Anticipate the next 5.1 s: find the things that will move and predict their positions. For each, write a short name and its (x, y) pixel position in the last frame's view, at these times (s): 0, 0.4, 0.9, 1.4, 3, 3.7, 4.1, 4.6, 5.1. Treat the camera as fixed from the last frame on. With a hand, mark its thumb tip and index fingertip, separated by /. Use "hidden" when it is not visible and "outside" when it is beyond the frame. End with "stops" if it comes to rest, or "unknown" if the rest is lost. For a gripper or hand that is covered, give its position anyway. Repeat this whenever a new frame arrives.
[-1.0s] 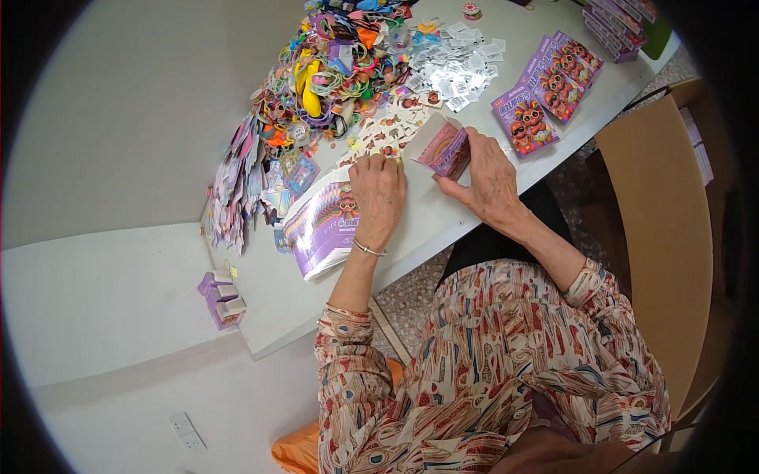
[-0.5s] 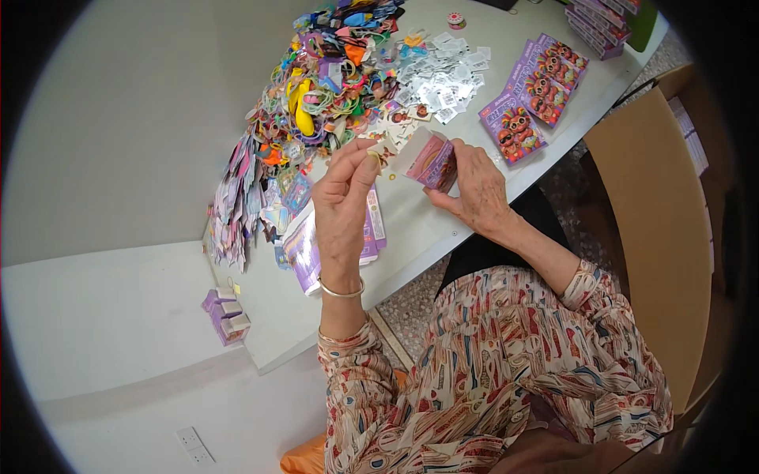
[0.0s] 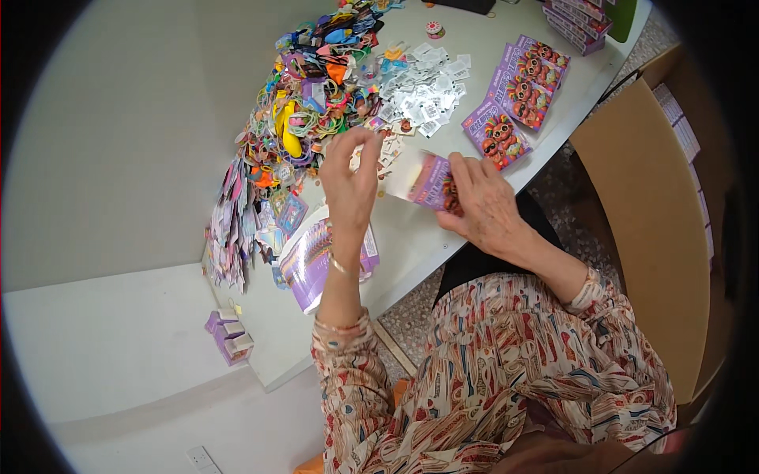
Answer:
open purple toy box: (429, 181) (471, 187) (447, 168) (424, 156) (425, 159) (425, 144) (419, 165) (417, 169) (406, 179)
small silver sachet: hidden hidden (373, 102) (386, 136) (400, 136) hidden hidden hidden hidden
pale elastic hair tie: hidden hidden hidden hidden hidden (295, 124) (290, 123) (295, 160) (367, 170)
left hand: (382, 143)/(376, 137) (427, 118)/(412, 109) (372, 105)/(371, 105) (381, 141)/(377, 134) (397, 132)/(391, 130) (299, 130)/(291, 123) (292, 128)/(288, 124) (278, 155)/(285, 155) (359, 164)/(355, 162)
right hand: (448, 214)/(454, 157) (486, 220)/(496, 159) (466, 204)/(476, 143) (438, 186)/(445, 138) (436, 191)/(447, 141) (427, 181)/(446, 121) (426, 196)/(439, 139) (428, 196)/(436, 148) (426, 209)/(423, 156)

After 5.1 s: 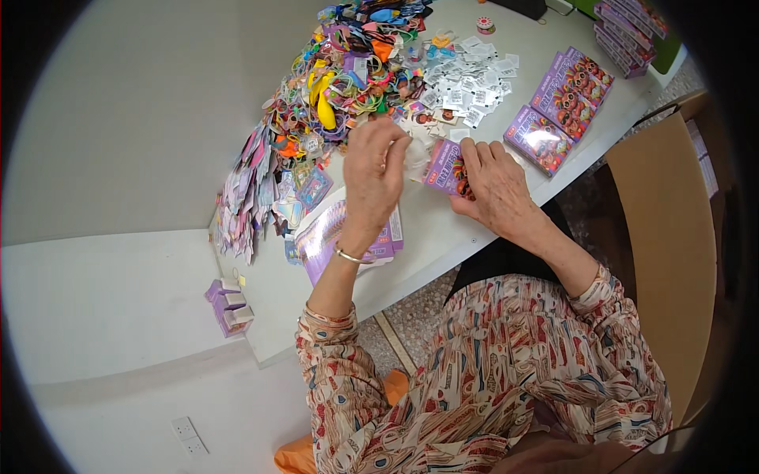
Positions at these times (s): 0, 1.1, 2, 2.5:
open purple toy box: (446, 167) (461, 161) (459, 161) (453, 162)
yellow-backed sticker: hidden (364, 145) (401, 166) (400, 168)
left hand: (403, 143)/(400, 140) (357, 144)/(353, 141) (392, 153)/(393, 143) (364, 140)/(360, 131)
right hand: (461, 201)/(466, 146) (470, 191)/(484, 150) stops

